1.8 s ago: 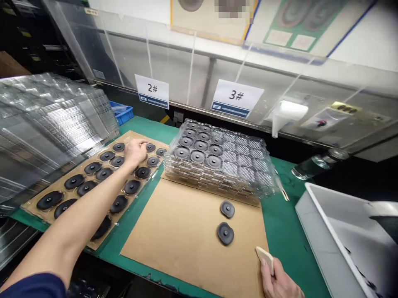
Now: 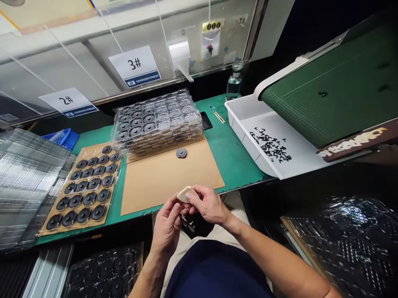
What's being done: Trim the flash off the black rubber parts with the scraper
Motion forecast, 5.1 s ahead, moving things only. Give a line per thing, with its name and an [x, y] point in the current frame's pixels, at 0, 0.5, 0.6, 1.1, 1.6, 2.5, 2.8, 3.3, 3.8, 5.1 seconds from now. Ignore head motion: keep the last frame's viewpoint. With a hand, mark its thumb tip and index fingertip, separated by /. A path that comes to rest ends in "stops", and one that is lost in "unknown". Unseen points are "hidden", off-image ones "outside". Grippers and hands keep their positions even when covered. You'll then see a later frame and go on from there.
cream scraper: [185, 195] [233, 205] [244, 212] [215, 207] [186, 224] [185, 214] [182, 220] [183, 218] [178, 218] [178, 220]
black rubber disc: [184, 207] [191, 212] [192, 213] [197, 217] [187, 224] [174, 224] [174, 225] [176, 226] [178, 230] [180, 233]
left hand: [178, 204]/[180, 194] [238, 253]/[233, 254] [234, 248]/[231, 251] [192, 207]/[197, 204] [180, 216]/[186, 211] [163, 231]/[165, 206] [159, 229]/[165, 208] [161, 217]/[172, 209] [163, 216]/[177, 213] [168, 216]/[181, 224]
right hand: [186, 195]/[185, 200] [232, 202]/[233, 209] [241, 206]/[242, 214] [213, 205]/[213, 213] [186, 225]/[186, 228] [184, 223]/[190, 232] [182, 224]/[191, 234] [184, 223]/[193, 232] [181, 224]/[189, 230] [181, 220]/[187, 222]

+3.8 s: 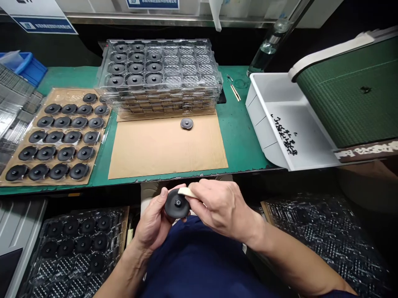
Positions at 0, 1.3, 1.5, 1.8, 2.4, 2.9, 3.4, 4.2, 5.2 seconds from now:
cream scraper: [188, 192] [186, 194] [179, 199] [183, 191] [172, 186] [168, 182] [152, 195] [166, 193] [178, 183]
black rubber disc: [178, 203] [180, 206] [178, 207] [175, 198] [169, 192] [164, 190] [159, 198] [149, 189] [162, 192]
left hand: [168, 187]/[182, 185] [174, 187]/[186, 197] [174, 186]/[186, 198] [166, 185]/[181, 184] [157, 182]/[169, 177] [152, 184]/[163, 176] [146, 188]/[162, 178] [144, 200]/[137, 175] [151, 196]/[155, 176]
right hand: [192, 199]/[199, 206] [191, 195]/[195, 197] [189, 199]/[193, 198] [187, 197]/[194, 198] [178, 193]/[184, 193] [171, 191]/[180, 192] [161, 195]/[166, 194] [168, 196]/[180, 206] [180, 193]/[193, 201]

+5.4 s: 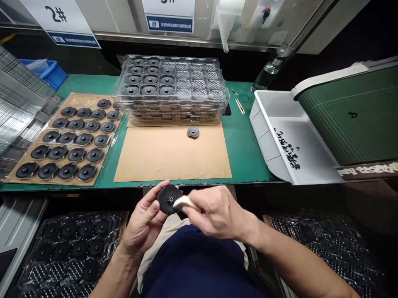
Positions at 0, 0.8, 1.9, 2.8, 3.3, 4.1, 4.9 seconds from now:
cream scraper: [184, 202] [191, 194] [193, 201] [183, 209] [181, 196] [199, 166] [216, 156]
black rubber disc: [170, 199] [172, 201] [175, 202] [178, 219] [176, 204] [167, 195] [186, 203]
left hand: [160, 200]/[166, 182] [162, 194]/[171, 185] [166, 193]/[173, 184] [174, 200]/[188, 206] [166, 196]/[175, 188] [157, 197]/[161, 177] [197, 203]/[193, 191]
right hand: [188, 205]/[201, 212] [192, 201]/[205, 209] [194, 203]/[203, 211] [189, 214]/[194, 215] [186, 205]/[194, 208] [201, 169]/[207, 176] [216, 158]/[219, 163]

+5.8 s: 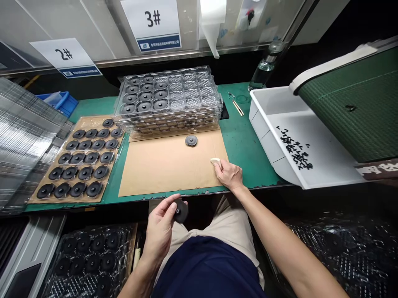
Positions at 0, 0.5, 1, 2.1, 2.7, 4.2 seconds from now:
cream scraper: [216, 162] [216, 162] [214, 163] [215, 162] [215, 162] [193, 198]
black rubber disc: [180, 210] [179, 207] [180, 197] [154, 73] hidden [160, 77]
black rubber disc: [191, 141] [191, 141] [191, 141] [191, 141] [191, 141] [182, 201]
left hand: [178, 201]/[179, 195] [171, 224]/[178, 219] [173, 199]/[173, 192] [154, 62]/[150, 62] [163, 61]/[165, 64] [195, 204]/[185, 186]
right hand: [216, 164]/[220, 169] [216, 164]/[220, 169] [215, 164]/[218, 168] [216, 162]/[215, 163] [215, 161]/[215, 162] [192, 198]/[186, 198]

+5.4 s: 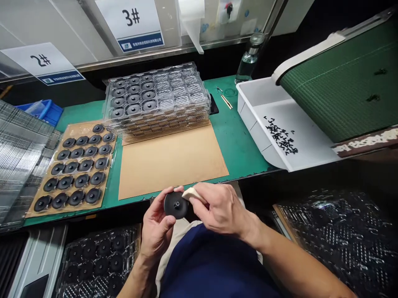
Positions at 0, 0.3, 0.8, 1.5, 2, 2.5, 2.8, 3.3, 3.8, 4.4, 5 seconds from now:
cream scraper: [193, 195] [192, 202] [192, 196] [193, 202] [184, 200] [188, 200] [187, 201] [191, 204] [189, 199] [183, 200] [176, 203]
black rubber disc: [176, 204] [174, 205] [177, 206] [182, 208] [182, 212] [176, 199] [178, 201] [173, 198] [175, 200] [171, 197] [169, 196]
left hand: [173, 216]/[170, 189] [163, 206]/[171, 188] [164, 197]/[175, 190] [169, 198]/[182, 195] [172, 196]/[187, 203] [162, 195]/[173, 186] [164, 194]/[176, 187] [160, 191]/[171, 185] [160, 195]/[173, 186] [158, 198]/[164, 184] [157, 205]/[156, 184]
right hand: [193, 203]/[198, 211] [193, 206]/[203, 215] [192, 204]/[199, 211] [196, 205]/[202, 212] [192, 204]/[194, 206] [194, 203]/[199, 208] [192, 204]/[197, 208] [193, 203]/[201, 207] [192, 201]/[197, 207] [186, 201]/[193, 205] [179, 205]/[187, 207]

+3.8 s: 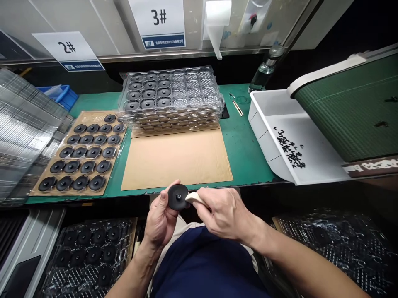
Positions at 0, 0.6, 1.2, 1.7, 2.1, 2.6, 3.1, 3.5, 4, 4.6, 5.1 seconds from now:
cream scraper: [195, 198] [190, 198] [182, 200] [188, 193] [187, 208] [190, 203] [193, 200] [191, 198] [184, 205] [180, 199] [182, 199]
black rubber disc: [178, 197] [176, 193] [173, 192] [172, 200] [175, 202] [177, 204] [176, 204] [179, 206] [180, 215] [176, 195] [166, 195]
left hand: [167, 190]/[179, 183] [166, 192]/[171, 180] [165, 200]/[164, 179] [160, 201]/[167, 184] [164, 197]/[174, 185] [168, 195]/[178, 188] [165, 194]/[176, 188] [168, 196]/[179, 190] [174, 199]/[185, 208] [174, 205]/[168, 183] [170, 204]/[157, 184]
right hand: [198, 200]/[202, 206] [193, 199]/[199, 204] [186, 202]/[193, 205] [188, 204]/[197, 210] [192, 208]/[201, 213] [195, 208]/[204, 212] [194, 206]/[203, 212] [194, 203]/[202, 208] [193, 207]/[196, 209] [186, 204]/[195, 211] [185, 202]/[194, 209]

